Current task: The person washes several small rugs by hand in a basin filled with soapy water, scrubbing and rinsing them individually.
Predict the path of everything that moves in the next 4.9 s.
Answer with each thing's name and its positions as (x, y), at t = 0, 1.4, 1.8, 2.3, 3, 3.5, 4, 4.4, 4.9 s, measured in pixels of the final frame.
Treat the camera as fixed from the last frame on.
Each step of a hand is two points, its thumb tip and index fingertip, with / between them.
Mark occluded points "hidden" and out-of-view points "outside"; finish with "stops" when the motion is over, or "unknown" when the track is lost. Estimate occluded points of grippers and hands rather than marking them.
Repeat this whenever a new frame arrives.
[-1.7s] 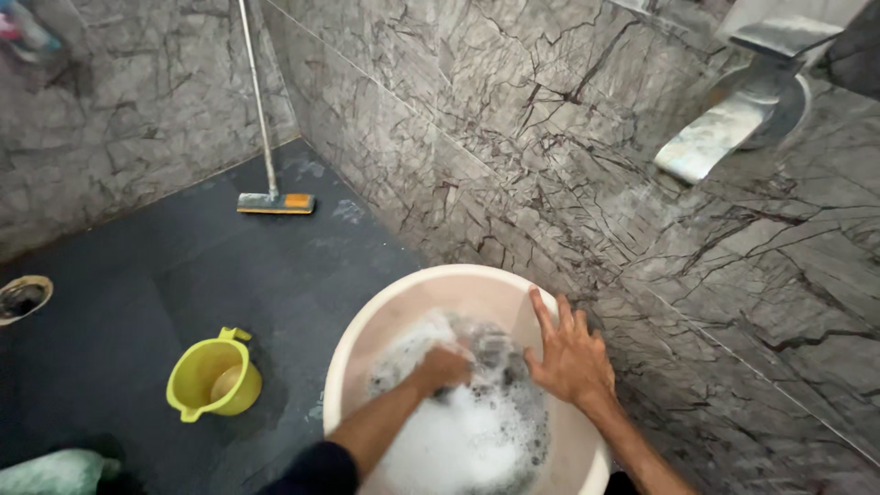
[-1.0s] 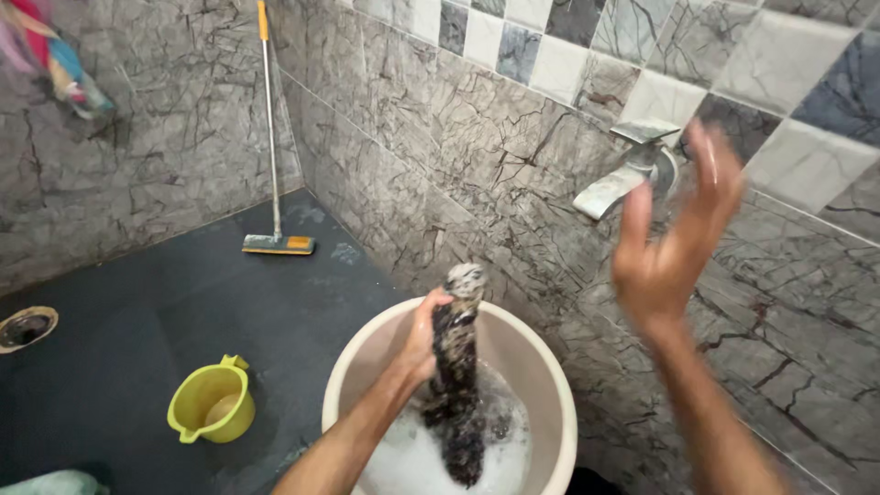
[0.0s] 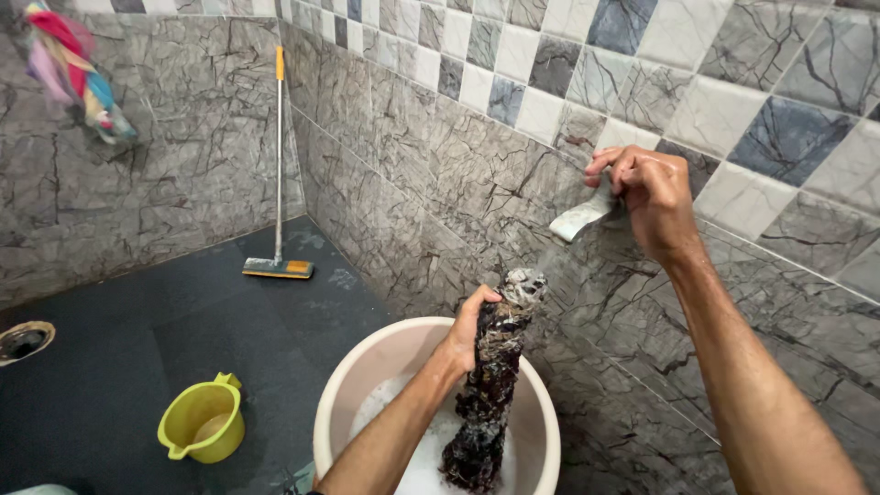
dark mottled woven rug: (492, 378) (435, 401) (443, 390) (454, 371) (465, 347) (455, 354) (437, 344) (426, 336) (427, 343)
left hand: (496, 294)/(517, 314) (436, 318)/(447, 320) (434, 355)/(446, 354) (481, 381)/(457, 348) (486, 386)/(454, 355) (425, 334)/(422, 326) (433, 317)/(426, 290) (427, 386)/(410, 352) (386, 314)/(420, 304)
right hand: (632, 173)/(618, 190) (437, 327)/(430, 310) (439, 301)/(440, 327) (473, 277)/(465, 314) (511, 255)/(501, 301) (547, 312)/(534, 332) (447, 360)/(468, 304) (437, 317)/(435, 292) (427, 351)/(440, 322)

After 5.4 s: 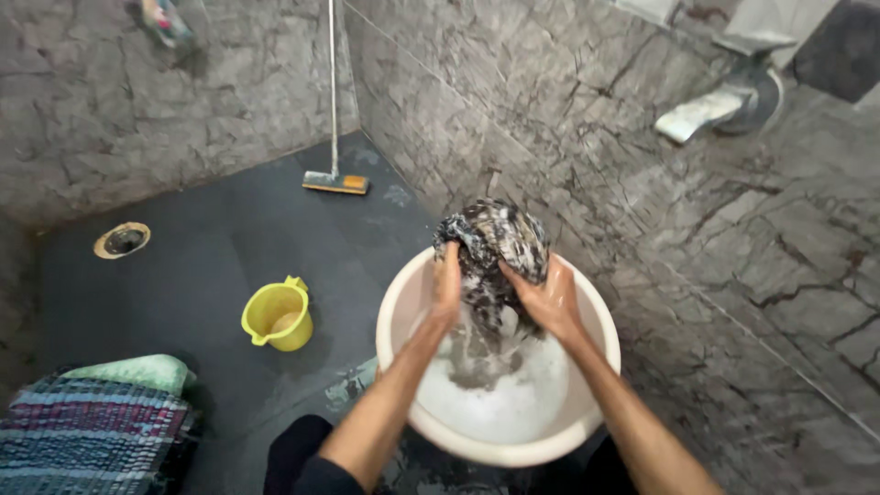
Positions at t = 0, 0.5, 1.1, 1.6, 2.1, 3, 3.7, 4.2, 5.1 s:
dark mottled woven rug: (492, 261) (480, 341) (479, 354) (481, 336) (482, 338) (488, 332) (485, 236) (499, 285) (479, 359)
left hand: (456, 243)/(463, 234) (456, 348)/(467, 304) (463, 369)/(462, 350) (465, 296)/(459, 286) (460, 329)/(458, 325) (469, 320)/(466, 314) (491, 312)/(448, 273) (434, 278)/(439, 282) (454, 372)/(463, 358)
right hand: (506, 264)/(521, 250) (482, 330)/(485, 314) (487, 336)/(487, 328) (506, 345)/(521, 332) (497, 341)/(500, 325) (507, 331)/(504, 327) (547, 160)/(534, 146) (529, 210)/(537, 193) (488, 371)/(496, 371)

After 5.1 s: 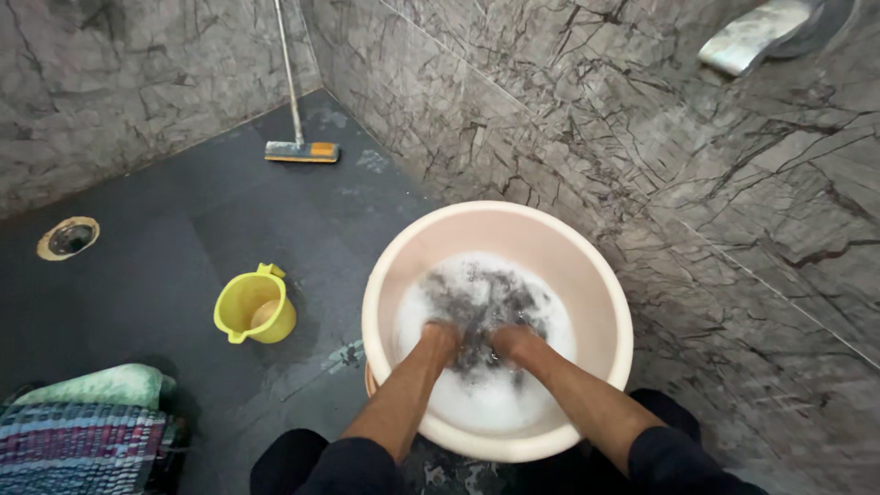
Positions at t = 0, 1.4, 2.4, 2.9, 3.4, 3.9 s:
dark mottled woven rug: (478, 337) (482, 349) (479, 344) (489, 348) (472, 296) (482, 335)
left hand: (453, 351)/(461, 335) (466, 343)/(470, 340) (462, 347)/(463, 342) (463, 344)/(463, 343) (434, 237)/(428, 227) (460, 323)/(467, 313)
right hand: (489, 350)/(497, 348) (494, 348)/(505, 356) (487, 348)/(492, 359) (511, 366)/(512, 363) (537, 265)/(522, 246) (509, 338)/(495, 314)

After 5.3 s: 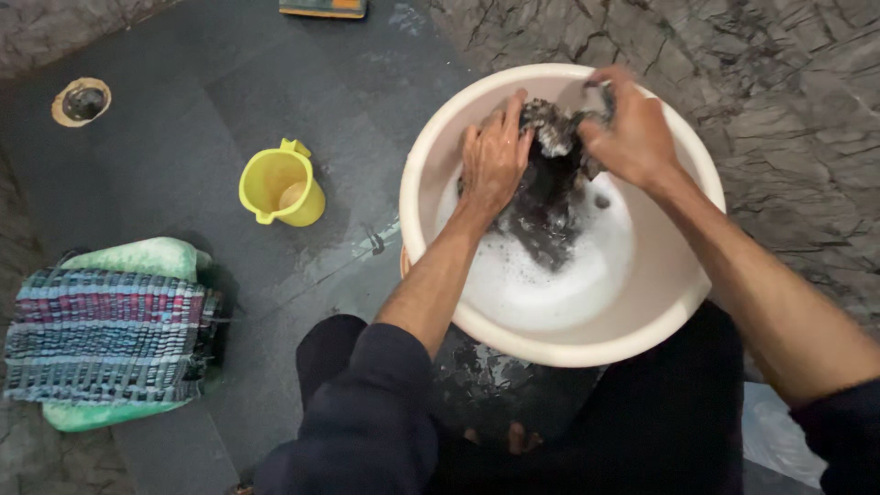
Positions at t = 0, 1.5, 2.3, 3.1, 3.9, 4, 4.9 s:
dark mottled woven rug: (547, 182) (513, 224) (560, 184) (548, 179) (560, 216) (554, 243) (543, 210)
left hand: (529, 136)/(521, 94) (492, 223)/(491, 224) (531, 147)/(522, 125) (546, 138)/(520, 135) (528, 191)/(530, 185) (524, 172)/(520, 158) (519, 209)/(518, 191)
right hand: (594, 129)/(597, 98) (546, 241)/(542, 213) (560, 136)/(566, 107) (573, 108)/(562, 124) (524, 200)/(525, 189) (533, 194)/(534, 183) (545, 182)/(541, 179)

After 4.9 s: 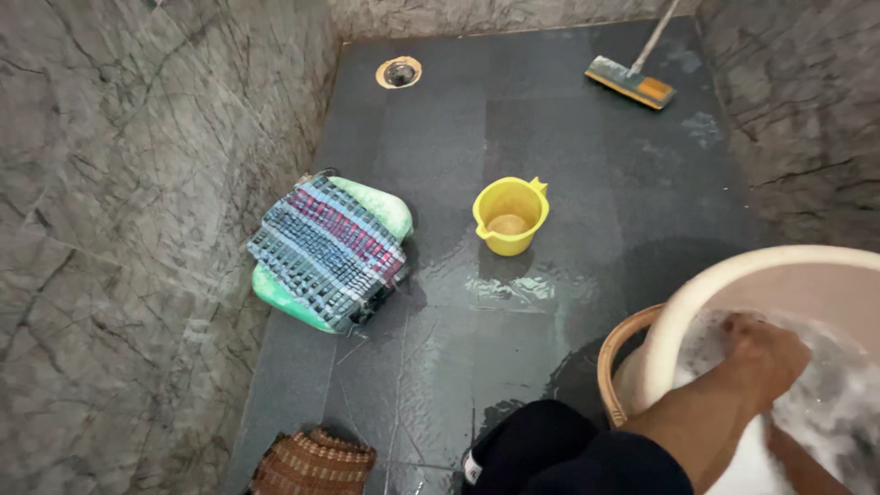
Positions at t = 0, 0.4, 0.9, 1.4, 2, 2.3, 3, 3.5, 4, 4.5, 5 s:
dark mottled woven rug: (804, 399) (879, 409) outside outside (865, 362) (816, 374) (849, 377) (758, 396) (803, 391) outside outside
left hand: (780, 381)/(785, 360) (812, 341)/(833, 317) outside outside outside/(829, 316) (797, 317)/(779, 312) outside (748, 398)/(738, 366) (835, 366)/(836, 325) (855, 353)/(846, 321) outside
right hand: (825, 371)/(817, 364) outside outside outside outside (819, 376)/(812, 356) outside (762, 422)/(755, 400) (878, 360)/(872, 335) outside outside

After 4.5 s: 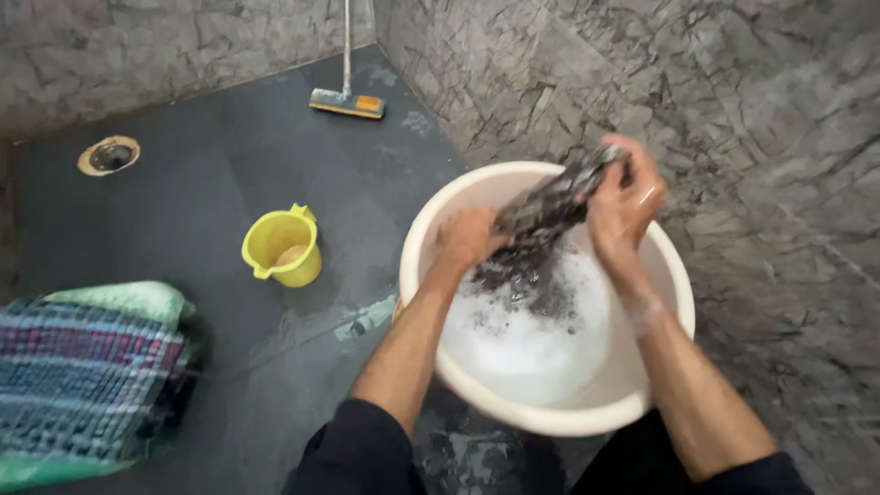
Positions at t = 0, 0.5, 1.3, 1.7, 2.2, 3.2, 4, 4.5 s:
dark mottled woven rug: (543, 227) (559, 160) (531, 248) (523, 238) (512, 261) (522, 219) (569, 194) (504, 203)
left hand: (508, 243)/(499, 226) (499, 72)/(485, 45) (524, 143)/(577, 170) (448, 100)/(551, 139) (433, 119)/(466, 150) (429, 167)/(433, 176) (483, 153)/(449, 129) (479, 91)/(460, 99)
right hand: (613, 156)/(602, 139) (753, 69)/(750, 44) (590, 118)/(570, 109) (594, 190)/(518, 216) (614, 184)/(600, 192) (663, 117)/(667, 136) (751, 85)/(769, 88) (552, 124)/(615, 45)

